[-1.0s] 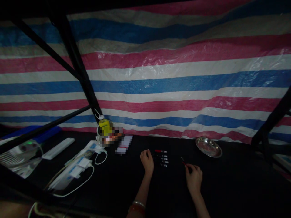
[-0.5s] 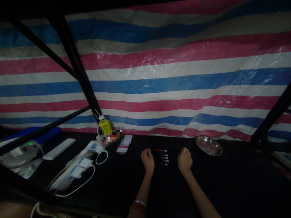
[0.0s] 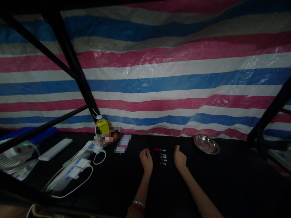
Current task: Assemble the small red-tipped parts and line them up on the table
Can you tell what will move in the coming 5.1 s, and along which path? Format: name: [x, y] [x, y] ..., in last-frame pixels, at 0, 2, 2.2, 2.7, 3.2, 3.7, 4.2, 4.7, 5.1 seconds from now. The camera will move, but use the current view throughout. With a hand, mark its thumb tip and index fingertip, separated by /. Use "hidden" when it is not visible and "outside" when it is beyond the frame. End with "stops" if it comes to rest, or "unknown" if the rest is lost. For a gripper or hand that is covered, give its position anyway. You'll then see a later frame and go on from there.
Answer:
small red-tipped part: hidden [175, 151] [178, 150] [168, 153] [162, 155] [162, 157] [169, 151] [166, 148] [166, 149]
left hand: [147, 149]/[150, 153] [174, 160]/[177, 162] [177, 166]/[177, 163] [162, 154]/[161, 148] [159, 152]/[159, 147] [161, 153]/[161, 150] [152, 150]/[154, 148] [152, 152]/[153, 146] [150, 151]/[151, 148]
right hand: [176, 150]/[176, 149] [176, 151]/[176, 152] [178, 151]/[178, 152] [170, 155]/[168, 153] [164, 159]/[160, 156] [163, 159]/[160, 156] [171, 153]/[170, 151] [167, 149]/[166, 149] [167, 151]/[166, 150]

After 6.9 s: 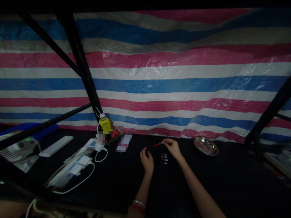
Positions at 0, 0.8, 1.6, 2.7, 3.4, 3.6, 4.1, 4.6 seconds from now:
red pen with white label: [159, 144] [159, 151] stops
left hand: [147, 151]/[147, 147] [153, 154]/[154, 150] [154, 153]/[156, 150] [151, 153]/[153, 150] [153, 153]/[155, 150] stops
right hand: [163, 142]/[163, 141] [165, 152]/[164, 150] [164, 154]/[164, 151] [167, 155]/[164, 150] [166, 156]/[163, 149] [166, 152]/[164, 150] stops

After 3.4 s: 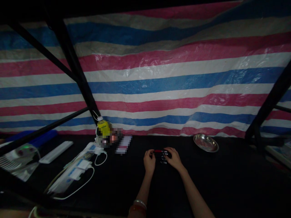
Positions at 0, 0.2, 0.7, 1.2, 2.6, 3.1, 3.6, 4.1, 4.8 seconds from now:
right hand: [166, 156]/[163, 149] [166, 152]/[164, 149] [167, 152]/[164, 149] [166, 152]/[164, 149] [167, 155]/[164, 149] [169, 155]/[168, 153] [166, 157]/[166, 155] [166, 151]/[165, 148] [167, 151]/[165, 147]

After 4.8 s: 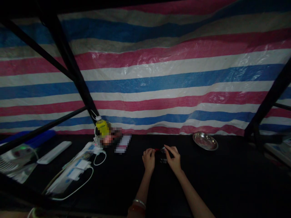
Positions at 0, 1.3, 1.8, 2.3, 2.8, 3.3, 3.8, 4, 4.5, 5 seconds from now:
red pen with white label: [158, 150] [158, 150] [158, 150] [163, 150] [165, 148] [165, 146] stops
left hand: [154, 150]/[156, 151] [150, 150]/[151, 153] [143, 151]/[147, 152] [144, 150]/[147, 151] [152, 151]/[153, 149] [156, 152]/[156, 149] [158, 152]/[159, 149] [159, 152]/[160, 149] [160, 151]/[160, 150] [157, 150]/[158, 150]
right hand: [166, 150]/[164, 146] [167, 155]/[167, 154] [156, 158]/[158, 147] [157, 155]/[157, 148] [160, 153]/[159, 147] [161, 151]/[160, 145] [162, 151]/[161, 145] unknown

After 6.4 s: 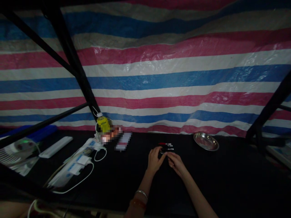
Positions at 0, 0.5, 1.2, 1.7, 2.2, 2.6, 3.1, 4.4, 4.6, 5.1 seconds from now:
black pen with white label: [166, 153] [166, 153] [167, 152] [168, 153] [169, 153] [169, 153] [168, 151] [174, 141] [176, 141] [170, 144]
left hand: [165, 153]/[164, 149] [164, 152]/[162, 155] [162, 151]/[163, 149] [166, 155]/[168, 154] [167, 157]/[169, 156] [166, 157]/[169, 154] [160, 150]/[161, 148] [156, 148]/[154, 142] [156, 148]/[154, 142] [163, 151]/[159, 142]
right hand: [167, 153]/[166, 155] [170, 151]/[168, 152] [171, 152]/[169, 150] [178, 146]/[175, 146] [177, 147]/[175, 146] [178, 147]/[176, 146] [169, 152]/[169, 152] [177, 144]/[176, 146] [178, 143]/[177, 147] [173, 146]/[174, 150]

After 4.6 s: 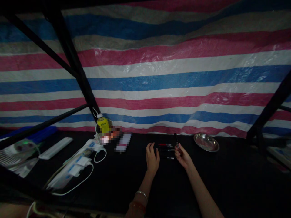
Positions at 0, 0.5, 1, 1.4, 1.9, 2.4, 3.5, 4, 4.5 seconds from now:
black pen with white label: [176, 142] [171, 145] [166, 151] [167, 149] [167, 152] [167, 153] [167, 152] [167, 154] [168, 155]
left hand: [156, 149]/[155, 143] [163, 153]/[159, 143] [162, 153]/[161, 145] [161, 151]/[163, 149] [163, 152]/[164, 151] stops
right hand: [178, 144]/[177, 148] [174, 147]/[174, 151] [170, 151]/[169, 153] [181, 146]/[177, 146] [185, 146]/[185, 142] [185, 149]/[182, 146] [184, 145]/[183, 144] [177, 149]/[176, 147] [177, 150]/[176, 147]

